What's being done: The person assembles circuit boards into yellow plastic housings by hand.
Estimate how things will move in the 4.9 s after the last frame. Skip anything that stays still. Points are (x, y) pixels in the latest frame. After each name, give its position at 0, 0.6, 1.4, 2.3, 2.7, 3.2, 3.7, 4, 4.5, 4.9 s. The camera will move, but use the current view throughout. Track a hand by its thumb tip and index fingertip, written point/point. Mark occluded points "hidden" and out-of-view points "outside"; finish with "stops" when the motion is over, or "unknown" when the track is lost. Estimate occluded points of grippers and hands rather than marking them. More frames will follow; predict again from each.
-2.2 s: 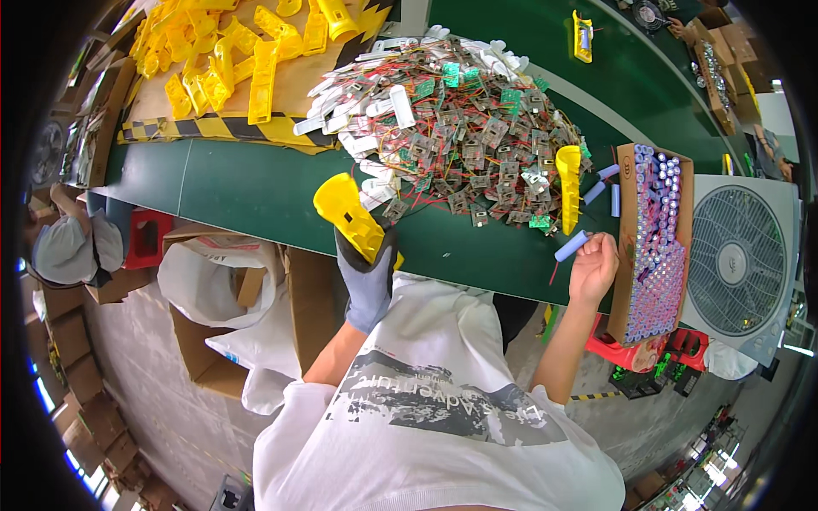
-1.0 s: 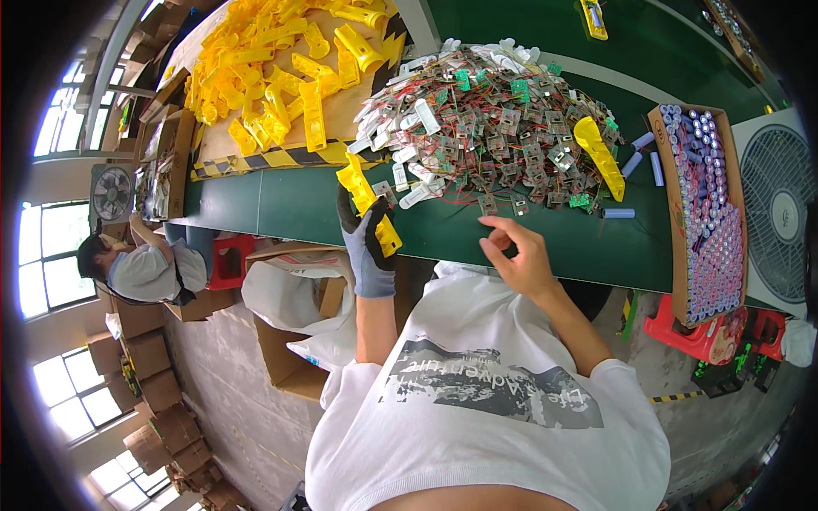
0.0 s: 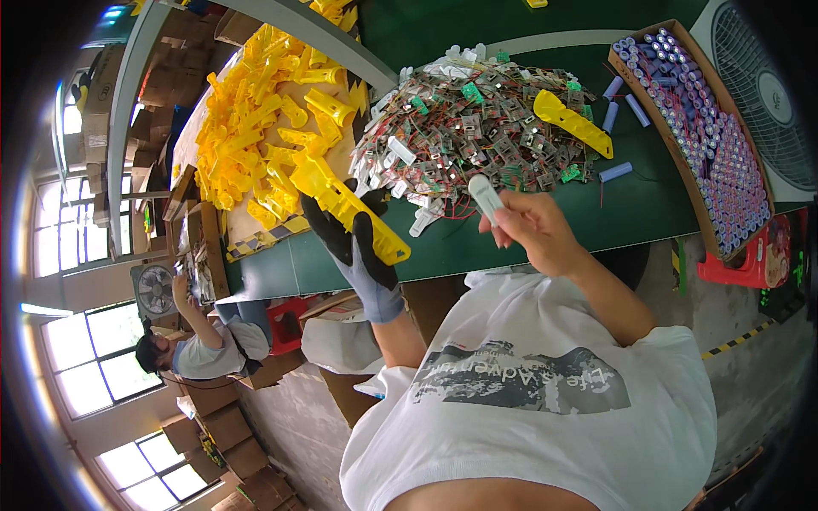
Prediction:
yellow plastic housing: (349, 208) (403, 199) (456, 188) (458, 200) (486, 193) (467, 200) (469, 194) (462, 197) (428, 189) (459, 193)
green circuit board with wired white piece: (491, 210) (521, 293) (524, 273) (525, 242) (540, 233) (542, 231) (590, 258) (569, 225) (557, 215) (529, 204)
left hand: (371, 217)/(315, 191) (382, 208)/(354, 166) (424, 185)/(425, 169) (440, 213)/(441, 162) (486, 196)/(484, 156) (508, 208)/(475, 160) (500, 211)/(475, 181) (487, 213)/(461, 183) (445, 197)/(421, 169) (475, 208)/(453, 173)
right hand: (498, 210)/(485, 227) (508, 213)/(517, 246) (547, 206)/(526, 229) (521, 245)/(523, 186) (543, 217)/(532, 182) (529, 212)/(527, 172) (536, 236)/(550, 187) (539, 219)/(539, 188) (543, 237)/(541, 210) (528, 211)/(527, 216)

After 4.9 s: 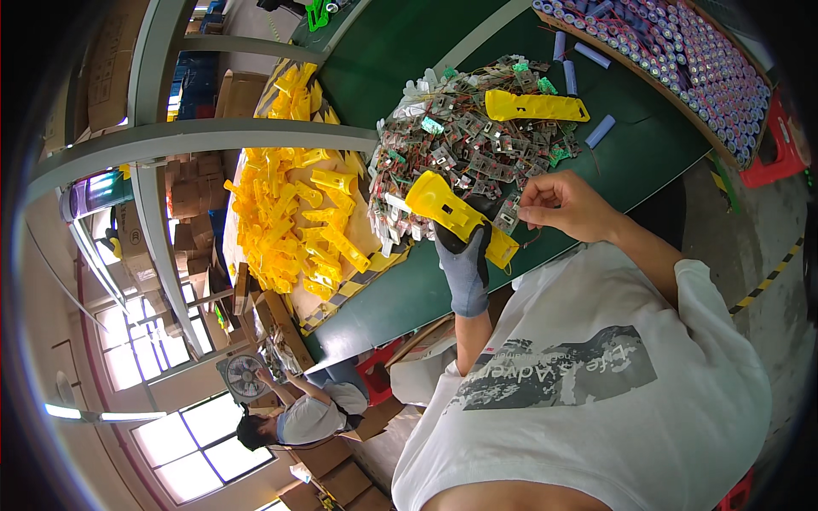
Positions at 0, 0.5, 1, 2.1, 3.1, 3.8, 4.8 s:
green circuit board with wired white piece: (509, 213) (514, 202) (508, 204) (490, 215) (493, 217) (495, 209) (501, 201)
left hand: (480, 227)/(449, 203) (510, 227)/(489, 206) (504, 227)/(486, 206) (474, 221)/(447, 211) (479, 222)/(455, 211) (488, 221)/(453, 212) (471, 215)/(473, 206)
right hand: (521, 214)/(525, 218) (525, 197)/(537, 209) (521, 194)/(532, 208) (503, 223)/(496, 215) (509, 227)/(502, 212) (510, 223)/(512, 214) (523, 197)/(521, 189)

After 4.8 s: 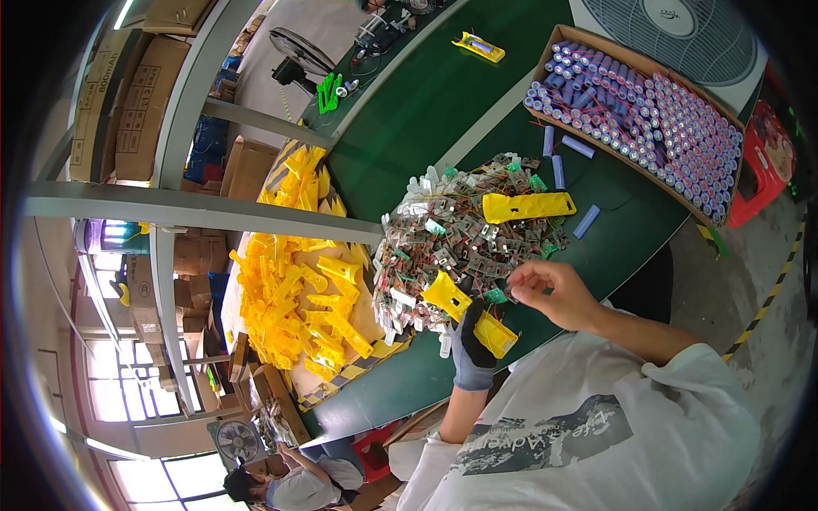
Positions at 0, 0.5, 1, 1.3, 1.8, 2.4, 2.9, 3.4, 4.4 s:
yellow plastic housing: (468, 314) (476, 292) (537, 305) (552, 303) (552, 302) (559, 295) (552, 294) (547, 291) (543, 293)
green circuit board with wired white piece: (497, 295) (513, 290) (570, 311) (582, 310) (561, 303) (565, 294) (561, 291) (551, 282) (548, 283)
left hand: (470, 307)/(472, 298) (493, 292)/(488, 281) (552, 323)/(536, 296) (550, 315)/(550, 281) (539, 291)/(562, 281) (547, 291)/(563, 281) (535, 287)/(555, 278) (530, 282)/(550, 269) (538, 288)/(552, 282)
right hand: (517, 290)/(515, 282) (524, 299)/(522, 288) (580, 318)/(577, 308) (588, 317)/(585, 305) (568, 306)/(566, 297) (570, 295)/(569, 288) (568, 291)/(567, 283) (561, 285)/(560, 276) (559, 287)/(558, 277)

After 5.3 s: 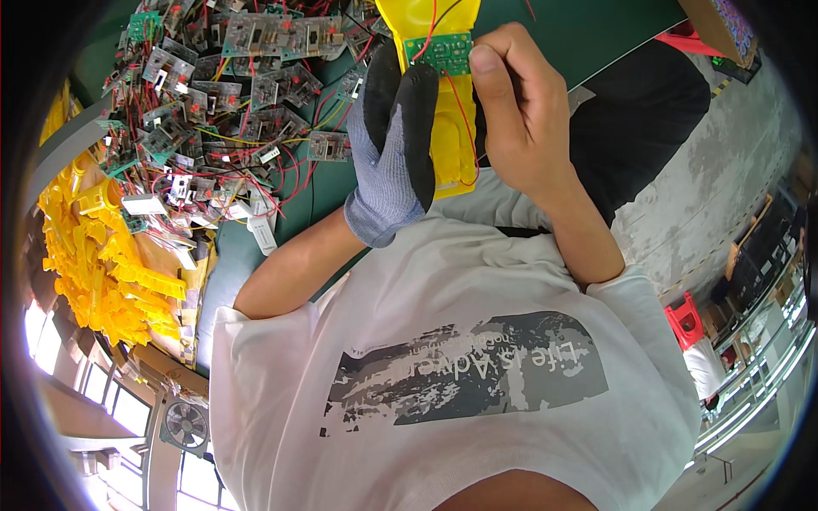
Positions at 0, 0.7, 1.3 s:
yellow plastic housing: (444, 87) (376, 83) (376, 116)
green circuit board with wired white piece: (438, 55) (361, 53) (327, 119)
left hand: (432, 72)/(441, 58) (369, 96)/(370, 53) (302, 243)/(243, 178)
right hand: (469, 56)/(474, 70) (471, 80)/(479, 27) (448, 131)/(462, 87)

